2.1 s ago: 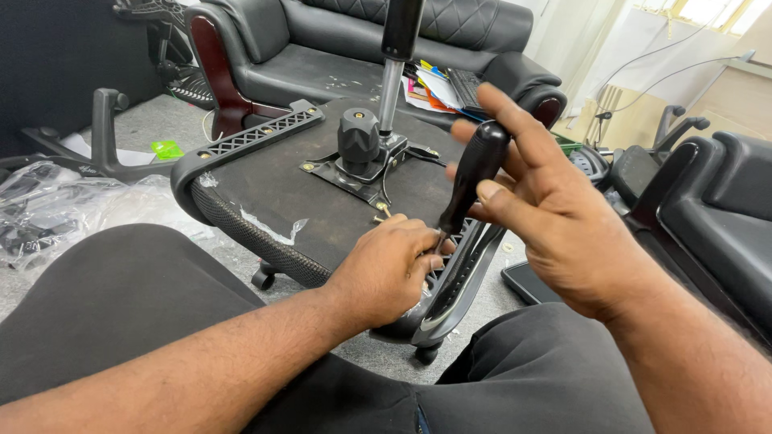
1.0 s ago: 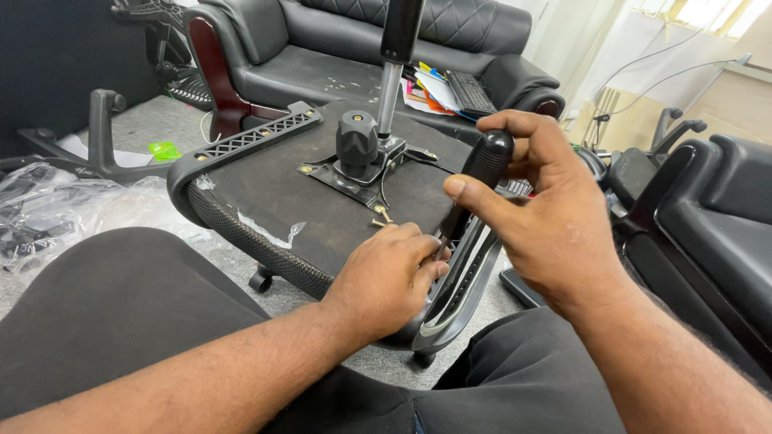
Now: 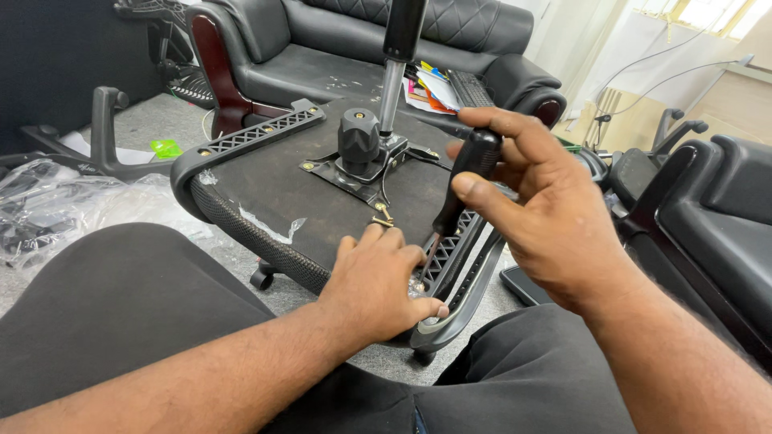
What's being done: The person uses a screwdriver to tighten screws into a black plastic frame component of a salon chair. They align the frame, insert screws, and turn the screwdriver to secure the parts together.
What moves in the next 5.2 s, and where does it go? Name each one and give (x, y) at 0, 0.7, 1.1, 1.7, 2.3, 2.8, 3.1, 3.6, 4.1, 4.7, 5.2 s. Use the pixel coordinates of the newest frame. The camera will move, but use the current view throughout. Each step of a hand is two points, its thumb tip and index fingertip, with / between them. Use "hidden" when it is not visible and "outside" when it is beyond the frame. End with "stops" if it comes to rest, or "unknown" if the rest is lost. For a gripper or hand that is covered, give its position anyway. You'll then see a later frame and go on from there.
black-handled screwdriver: (461, 193) (448, 197) (431, 196) (454, 173) (486, 154) (540, 146) (591, 145) (594, 146) (537, 214) hidden hidden
black plastic armrest frame: (456, 265) (446, 264) (434, 264) (437, 263) (427, 265) (427, 265) (427, 265) (427, 265) (434, 266) (422, 270) (424, 271)
brass screw: (381, 222) (381, 222) (381, 222) (381, 222) (367, 226) (434, 223) (462, 215) (487, 170) (480, 193) stops
brass screw: hidden (408, 289) (396, 287) (372, 291) stops
left hand: (443, 312)/(419, 258) (417, 318)/(395, 283) (400, 320)/(385, 272) (404, 324)/(379, 268) (363, 232)/(350, 229) (426, 227)/(423, 211) (449, 215)/(443, 207) (477, 172)/(477, 162) (478, 193)/(478, 188) stops
right hand: (459, 190)/(463, 119) (450, 196)/(455, 124) (430, 201)/(437, 114) (459, 161)/(499, 81) (494, 140)/(523, 102) (546, 130)/(578, 92) (613, 116)/(650, 96) (602, 138)/(638, 116) (515, 229)/(511, 210) (502, 243)/(503, 227) (506, 250)/(504, 235)

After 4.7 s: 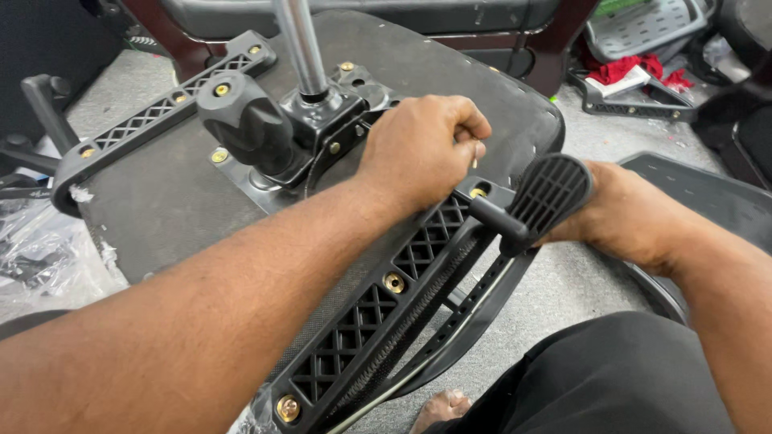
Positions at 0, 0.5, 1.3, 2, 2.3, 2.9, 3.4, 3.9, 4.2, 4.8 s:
black-handled screwdriver: hidden hidden hidden (628, 201) (721, 12) (678, 16) (647, 82) (660, 58) (668, 23) (601, 42)
brass screw: (475, 159) (474, 163) (482, 177) hidden hidden (477, 190) (485, 193) stops
left hand: (482, 147)/(483, 139) (478, 153)/(478, 145) (485, 168)/(484, 157) (476, 202)/(486, 186) (484, 197)/(481, 187) (482, 213)/(473, 191) (485, 222)/(467, 191) (475, 209)/(478, 183) (464, 198)/(485, 182) (474, 207)/(478, 189)
right hand: (526, 235)/(530, 202) (533, 246)/(530, 216) (530, 243)/(529, 203) (592, 183)/(579, 145) outside outside (635, 54)/(680, 2) (648, 27)/outside outside (595, 6)/outside

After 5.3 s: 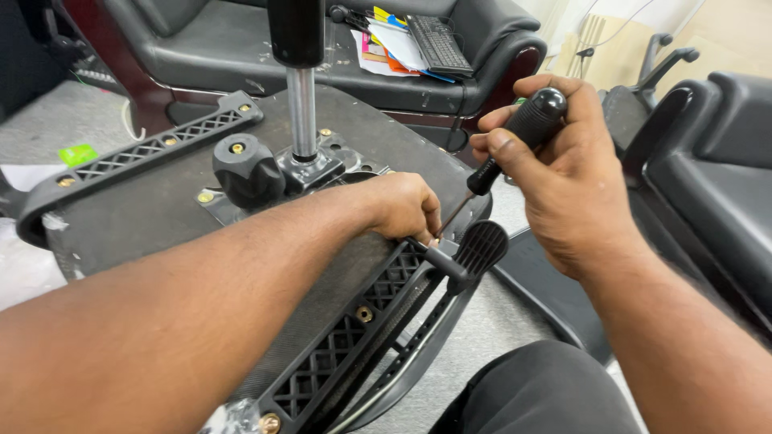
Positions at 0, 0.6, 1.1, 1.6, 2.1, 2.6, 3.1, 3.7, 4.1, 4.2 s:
black-handled screwdriver: (504, 154) (476, 150) (481, 151) (488, 158) (486, 154) (593, 131) (492, 276) stops
right hand: (492, 140)/(521, 87) (464, 149)/(482, 67) (473, 154)/(509, 66) (478, 158)/(509, 72) (468, 160)/(520, 57) (584, 124)/(668, 66) (468, 293)/(476, 273) (462, 283)/(479, 268) (461, 283)/(474, 261) (461, 283)/(472, 260)

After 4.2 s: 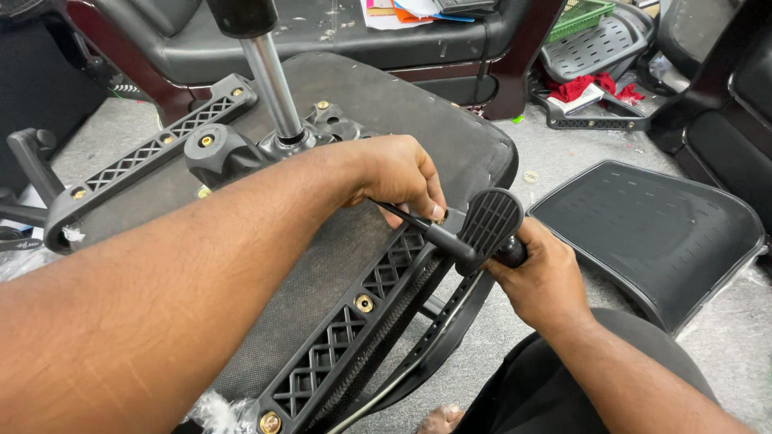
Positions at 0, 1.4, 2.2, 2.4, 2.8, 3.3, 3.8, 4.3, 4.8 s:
black-handled screwdriver: (510, 251) (629, 182) (489, 114) (489, 107) (464, 109) (463, 99) (450, 102) (434, 110) (446, 108)
left hand: (436, 217)/(437, 212) (439, 221)/(432, 210) (428, 232)/(434, 214) (430, 232)/(436, 214) (433, 233)/(434, 215) (429, 234)/(436, 217) (444, 226)/(439, 208) (445, 214)/(446, 205) (447, 218)/(446, 207)
right hand: (479, 258)/(490, 230) (615, 144)/(642, 98) (478, 93)/outside (474, 90)/outside (458, 93)/(475, 0) (433, 93)/outside (441, 83)/outside (422, 102)/outside (423, 98)/(438, 19)

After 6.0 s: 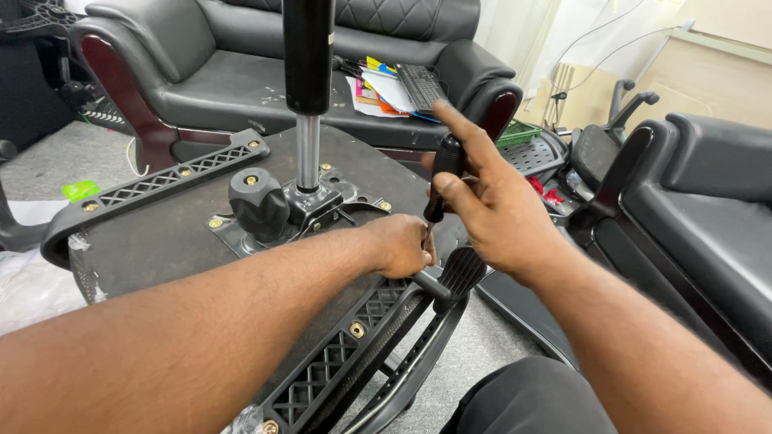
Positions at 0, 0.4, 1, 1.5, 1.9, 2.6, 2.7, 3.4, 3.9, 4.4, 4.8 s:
black-handled screwdriver: (442, 187) (446, 184) (457, 180) (459, 180) (454, 181) (450, 180) (451, 183) (450, 183) (450, 186) stops
left hand: (431, 261)/(430, 264) (437, 259)/(434, 260) (437, 259)/(434, 251) (431, 250)/(441, 254) (443, 245)/(447, 245) (445, 241)/(441, 241) (443, 250)/(446, 249) (440, 249)/(440, 249) (443, 247)/(443, 242) (441, 242)/(435, 241) (442, 244)/(434, 244)
right hand: (428, 180)/(438, 100) (433, 182)/(443, 100) (448, 165)/(462, 104) (451, 167)/(459, 109) (451, 162)/(454, 91) (432, 157)/(442, 79) (440, 183)/(447, 122) (430, 158)/(441, 83) (442, 181)/(442, 121) (448, 189)/(464, 139) (448, 189)/(460, 144)

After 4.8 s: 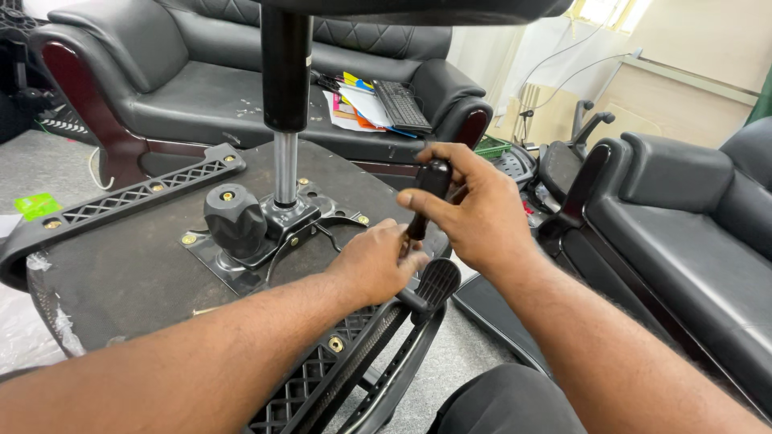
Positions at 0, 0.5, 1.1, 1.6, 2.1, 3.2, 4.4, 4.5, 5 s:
left hand: (415, 257)/(407, 258) (417, 246)/(410, 249) (418, 252)/(408, 252) (418, 254)/(407, 251) (419, 249)/(407, 253) (420, 248)/(407, 234) (425, 246)/(410, 222) (425, 242)/(412, 221) (424, 249)/(415, 235)
right hand: (419, 204)/(430, 161) (410, 183)/(429, 121) (424, 193)/(424, 137) (419, 191)/(439, 145) (411, 187)/(428, 129) (419, 206)/(434, 151) (424, 201)/(442, 169) (414, 184)/(432, 139) (416, 193)/(399, 146)

